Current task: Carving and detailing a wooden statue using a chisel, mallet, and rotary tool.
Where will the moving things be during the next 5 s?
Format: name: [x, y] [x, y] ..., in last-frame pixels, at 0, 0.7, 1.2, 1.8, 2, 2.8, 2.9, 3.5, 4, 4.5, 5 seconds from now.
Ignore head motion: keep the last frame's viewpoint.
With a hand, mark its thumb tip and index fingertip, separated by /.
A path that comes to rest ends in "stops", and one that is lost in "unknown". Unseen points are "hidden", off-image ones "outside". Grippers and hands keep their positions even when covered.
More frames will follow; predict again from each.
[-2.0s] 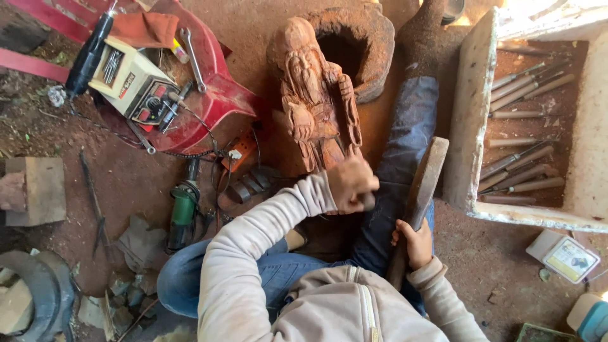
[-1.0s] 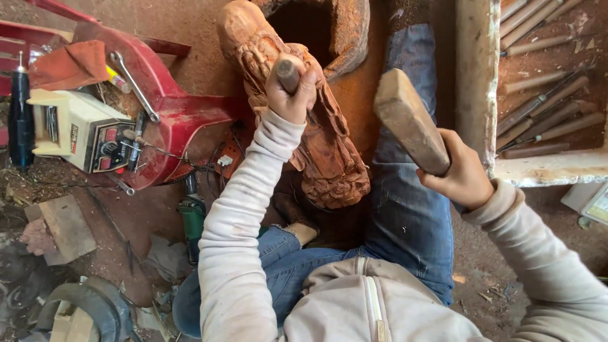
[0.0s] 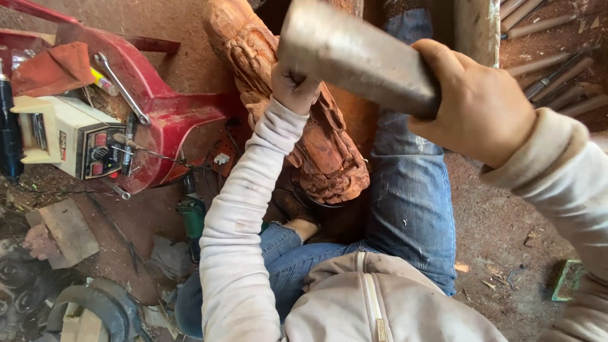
wooden-handled chisel: [295, 76] [276, 71] [290, 65] [272, 84] [278, 77] [293, 75] [292, 70] [290, 75] [307, 73] [297, 84] [271, 77]
wooden block mallet: [375, 68] [370, 67] [364, 53] [377, 57] [368, 58] [360, 61] [360, 54] [372, 62] [388, 51] [376, 63] [361, 68]
left hand: [322, 70]/[318, 62] [305, 72]/[293, 73] [315, 59]/[310, 62] [306, 79]/[296, 94] [308, 75]/[297, 84] [316, 64]/[311, 73] [318, 64]/[311, 70] [319, 75]/[312, 80] [334, 73]/[324, 82] [323, 77]/[318, 79] [299, 77]/[295, 77]
right hand: [422, 111]/[415, 43] [414, 126]/[415, 52] [410, 109]/[412, 33] [417, 115]/[420, 40] [410, 119]/[409, 45] [412, 101]/[404, 40] [415, 103]/[408, 33] [420, 121]/[417, 44] [421, 112]/[418, 40] [432, 106]/[427, 40] [410, 123]/[406, 51]

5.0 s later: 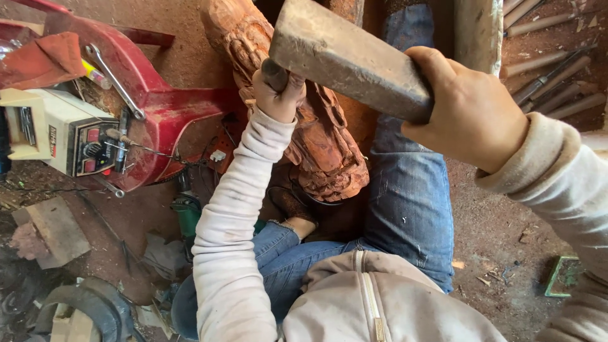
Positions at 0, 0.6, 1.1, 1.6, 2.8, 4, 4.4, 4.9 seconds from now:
wooden-handled chisel: [275, 75] [292, 77] [267, 83] [284, 94] [267, 79] [260, 92] [267, 82] [271, 144]
wooden block mallet: [366, 66] [364, 62] [364, 56] [352, 66] [351, 51] [322, 56] [325, 49] [353, 100]
left hand: [302, 75]/[298, 76] [318, 67]/[315, 73] [298, 78]/[289, 89] [313, 83]/[304, 93] [295, 74]/[291, 84] [286, 87]/[286, 92] [292, 81]/[288, 87] [298, 121]/[305, 121]
right hand: [415, 123]/[412, 50] [418, 96]/[417, 40] [417, 112]/[415, 32] [410, 109]/[410, 38] [405, 108]/[396, 26] [392, 104]/[375, 22] [387, 85]/[377, 18] [406, 129]/[393, 67]

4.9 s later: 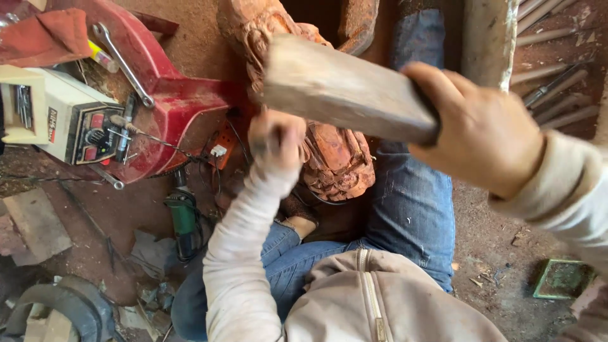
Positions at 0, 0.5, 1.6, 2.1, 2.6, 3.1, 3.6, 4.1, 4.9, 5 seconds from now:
wooden-handled chisel: [275, 138] [357, 181] [347, 165] [351, 161] [350, 167] [345, 161] [358, 164] [334, 175] stops
wooden block mallet: [366, 95] [463, 207] [445, 250] [456, 233] [482, 238] [473, 254] [458, 233] [445, 244] [458, 262] [459, 260]
left hand: [307, 115]/[312, 114] [396, 195]/[377, 194] [385, 170]/[364, 173] [389, 162]/[369, 167] [389, 172]/[371, 176] [383, 157]/[361, 164] [385, 185]/[390, 181] [371, 179]/[348, 185] [373, 175]/[352, 182] [371, 173]/[350, 181]
right hand: [417, 128]/[412, 64] [449, 239]/[453, 219] [445, 249]/[446, 218] [442, 246]/[452, 212] [456, 250]/[453, 233] [447, 242]/[452, 210] [446, 247]/[452, 212] [432, 255]/[437, 219] [439, 252]/[437, 219] [438, 251]/[436, 221]

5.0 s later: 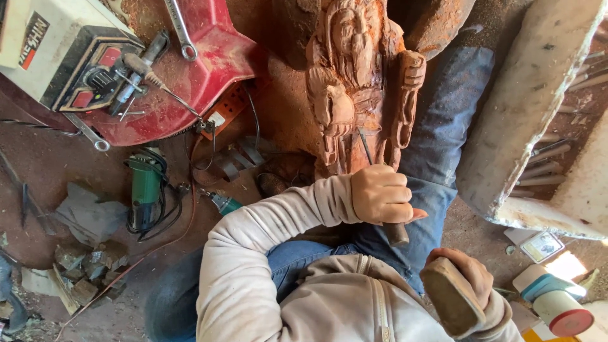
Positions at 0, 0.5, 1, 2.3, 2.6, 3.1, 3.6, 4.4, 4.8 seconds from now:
wooden-handled chisel: [382, 192] [382, 190] [377, 191] [357, 190] [372, 191] [373, 191] [385, 201] [353, 171] [386, 195]
wooden block mallet: [452, 294] [441, 299] [421, 266] [407, 283] [399, 268] [405, 284] [405, 248] [407, 233] [410, 226]
left hand: [427, 208]/[400, 209] [427, 202]/[402, 203] [414, 219]/[394, 213] [392, 209]/[369, 205] [401, 224]/[381, 218] [410, 206]/[383, 204] [394, 197]/[391, 176] [353, 162]/[370, 129] [392, 205]/[390, 200]
right hand: [432, 281]/[438, 254] [432, 280]/[441, 250] [414, 280]/[427, 247] [403, 281]/[413, 245] [399, 276]/[410, 242] [403, 281]/[412, 247] [401, 271]/[411, 235] [397, 254]/[408, 232] [398, 249]/[408, 231]

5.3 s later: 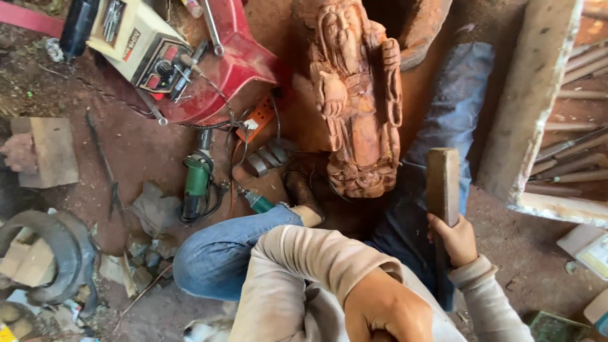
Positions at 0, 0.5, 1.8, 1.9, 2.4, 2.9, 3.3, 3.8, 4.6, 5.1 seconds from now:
wooden-handled chisel: [382, 335] [374, 332] [365, 157] [376, 172] [391, 196] [390, 213] [383, 206] [384, 210] [376, 198] [390, 199]
left hand: outside/[383, 339] outside/[379, 337] [370, 161]/[367, 123] [378, 177]/[381, 141] [393, 201]/[407, 185] [393, 220]/[418, 212] [401, 221]/[417, 219] [409, 225]/[414, 221] [391, 223]/[402, 217] [406, 194]/[412, 197]
right hand: [432, 217]/[436, 224] [427, 213]/[432, 220] [424, 206]/[430, 215] [424, 206]/[430, 214] [427, 203]/[433, 210] [425, 202]/[432, 209] [423, 203]/[429, 212] [421, 204]/[426, 215] [426, 200]/[432, 211] [428, 198]/[434, 207]

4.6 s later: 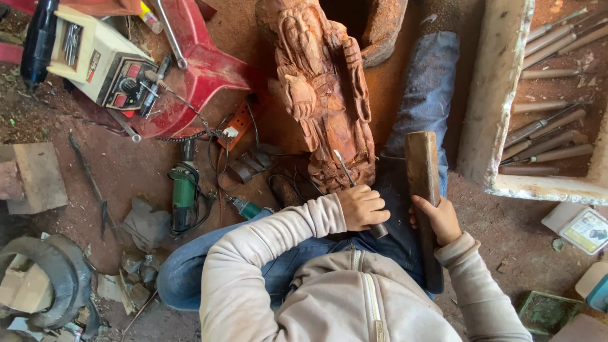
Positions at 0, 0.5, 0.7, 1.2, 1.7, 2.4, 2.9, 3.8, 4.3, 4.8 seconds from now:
wooden-handled chisel: [361, 198] [373, 197] [374, 169] [379, 129] [384, 128] [383, 143] [375, 132] [382, 166] [347, 173] [372, 169]
wooden block mallet: [425, 201] [426, 198] [429, 196] [456, 181] [464, 167] [469, 169] [465, 171] [452, 176] [435, 186] [455, 184]
left hand: [378, 220]/[387, 214] [387, 191]/[394, 194] [394, 162]/[404, 165] [413, 121]/[422, 118] [416, 116]/[424, 117] [418, 131]/[418, 136] [403, 119]/[409, 119] [416, 166]/[418, 163] [350, 177]/[344, 136] [400, 164]/[389, 163]
right hand: [412, 195]/[418, 205] [414, 192]/[420, 201] [418, 193]/[424, 201] [442, 193]/[436, 186] [445, 189]/[436, 176] [448, 186]/[438, 175] [435, 196]/[429, 180] [435, 186]/[426, 191] [421, 188]/[424, 192] [435, 203]/[431, 193]

